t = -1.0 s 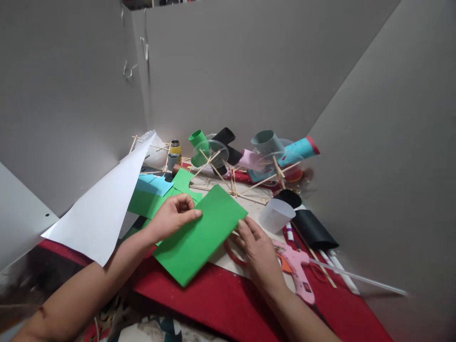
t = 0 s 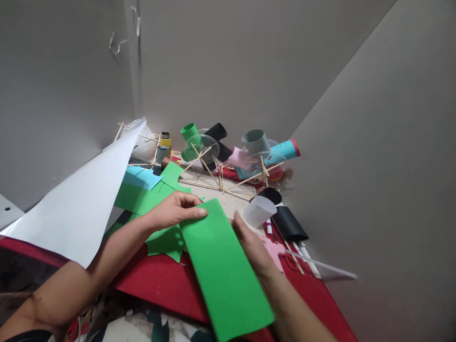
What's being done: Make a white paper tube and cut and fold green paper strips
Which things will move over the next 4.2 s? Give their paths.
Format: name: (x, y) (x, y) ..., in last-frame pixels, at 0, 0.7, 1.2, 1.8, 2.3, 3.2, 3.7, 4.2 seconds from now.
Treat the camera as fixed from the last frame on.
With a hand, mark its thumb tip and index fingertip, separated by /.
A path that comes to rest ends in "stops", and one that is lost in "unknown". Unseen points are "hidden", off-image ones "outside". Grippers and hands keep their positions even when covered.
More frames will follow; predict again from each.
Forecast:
folded green paper sheet: (225, 269) (207, 239) (197, 251) (205, 291) (207, 285) (245, 227) (224, 219) (213, 228)
left hand: (210, 213)/(199, 219) (199, 196)/(190, 213) (199, 198)/(185, 212) (225, 235)/(202, 242) (223, 237)/(205, 246) (194, 198)/(188, 208) (186, 185)/(192, 195) (189, 188)/(189, 201)
right hand: (207, 226)/(213, 219) (218, 222)/(216, 228) (228, 214)/(222, 212) (218, 228)/(222, 243) (221, 228)/(228, 243) (299, 204)/(296, 219) (275, 207)/(269, 220) (244, 214)/(241, 217)

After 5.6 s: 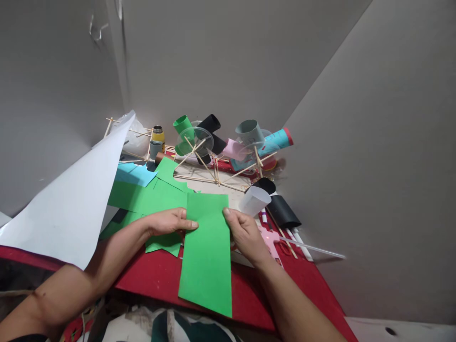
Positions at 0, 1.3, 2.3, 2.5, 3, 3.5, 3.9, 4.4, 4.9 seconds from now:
folded green paper sheet: (207, 252) (201, 234) (196, 224) (190, 212) (193, 219) (197, 231) (198, 242) (199, 244) (201, 234)
left hand: (204, 227)/(186, 237) (206, 211)/(205, 220) (204, 207)/(201, 212) (198, 198)/(195, 203) (202, 203)/(199, 208) (207, 214)/(205, 218) (210, 222)/(209, 227) (212, 219)/(207, 233) (207, 213)/(206, 226)
right hand: (223, 210)/(228, 230) (220, 210)/(225, 233) (209, 218)/(216, 246) (201, 229)/(211, 256) (205, 223)/(211, 248) (215, 210)/(222, 232) (223, 206)/(223, 226) (228, 206)/(227, 231) (228, 205)/(231, 230)

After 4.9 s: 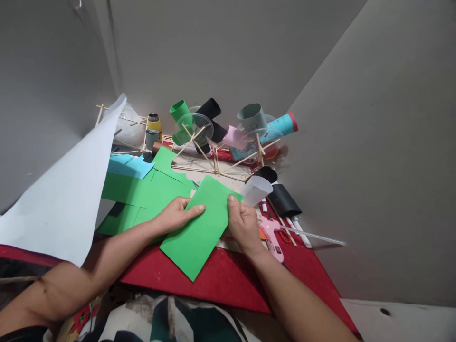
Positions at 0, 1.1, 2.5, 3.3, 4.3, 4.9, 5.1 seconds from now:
folded green paper sheet: (201, 226) (200, 218) (199, 214) (206, 225) (201, 218) (191, 201) (188, 197)
left hand: (207, 205)/(206, 218) (201, 195)/(204, 209) (199, 191)/(201, 202) (206, 201)/(205, 217) (200, 194)/(200, 208) (189, 182)/(189, 195) (185, 179)/(185, 192)
right hand: (229, 196)/(232, 221) (215, 204)/(227, 227) (209, 215)/(219, 237) (222, 198)/(223, 214) (216, 202)/(220, 227) (203, 218)/(210, 238) (199, 226)/(209, 241)

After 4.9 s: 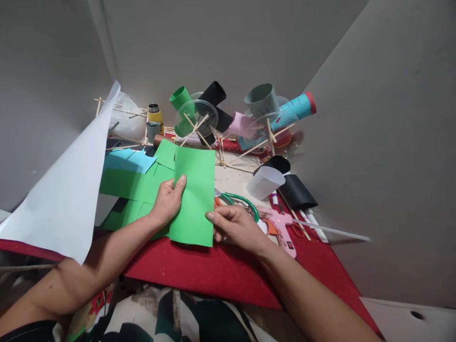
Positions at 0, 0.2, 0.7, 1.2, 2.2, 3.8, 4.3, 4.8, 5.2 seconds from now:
folded green paper sheet: (193, 196) (189, 191) (184, 190) (176, 200) (178, 213) (164, 176) (164, 173) (154, 168) (155, 169)
scissors with green and orange handles: (226, 199) (226, 199) (226, 199) (226, 199) (226, 199) (223, 201) (266, 231) (235, 257) (211, 278)
left hand: (189, 176)/(191, 189) (186, 173)/(186, 187) (179, 173)/(178, 179) (200, 228)/(204, 206) (170, 178)/(164, 166) (163, 179)/(167, 174) (163, 178)/(165, 173) (152, 171)/(156, 170) (151, 171)/(156, 169)
right hand: (205, 213)/(214, 234) (202, 222)/(212, 237) (201, 217)/(209, 228) (197, 229)/(203, 240) (198, 229)/(207, 242) (238, 217)/(238, 204) (264, 237)/(245, 233) unknown

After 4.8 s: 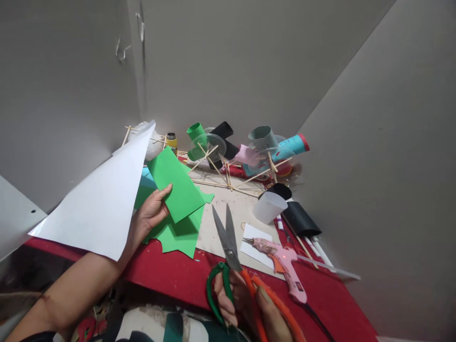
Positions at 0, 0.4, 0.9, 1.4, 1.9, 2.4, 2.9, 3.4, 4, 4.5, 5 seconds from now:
folded green paper sheet: (175, 184) (176, 185) (178, 186) (181, 187) (184, 191) (183, 191) (183, 191) (185, 193) (187, 194) (190, 198) (192, 200)
scissors with green and orange handles: (249, 259) (229, 274) (228, 270) (229, 272) (225, 268) (223, 268) (224, 269) (225, 266) (223, 263) stops
left hand: (173, 187)/(176, 186) (173, 187)/(176, 186) (174, 188)/(178, 187) (176, 191)/(181, 190) (182, 194)/(185, 194) (182, 194)/(186, 192) (184, 195)/(186, 194) (186, 197)/(188, 195) (187, 197)/(191, 196) (191, 202)/(196, 199) (191, 204)/(195, 202)

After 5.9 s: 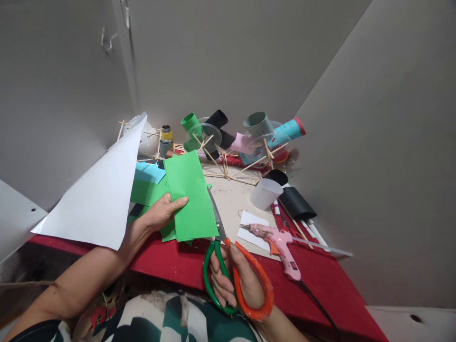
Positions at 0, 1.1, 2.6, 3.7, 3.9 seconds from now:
folded green paper sheet: (191, 196) (195, 203) (188, 212) (197, 206) (198, 205)
scissors with green and orange handles: (222, 243) (229, 241) (226, 254) (249, 249) (240, 240)
left hand: (190, 200)/(195, 199) (194, 208)/(198, 207) (166, 175)/(167, 170) unknown
right hand: (227, 242)/(213, 268) (236, 236)/(219, 265) (217, 266)/(224, 273) (260, 250)/(243, 284) (247, 240)/(232, 272)

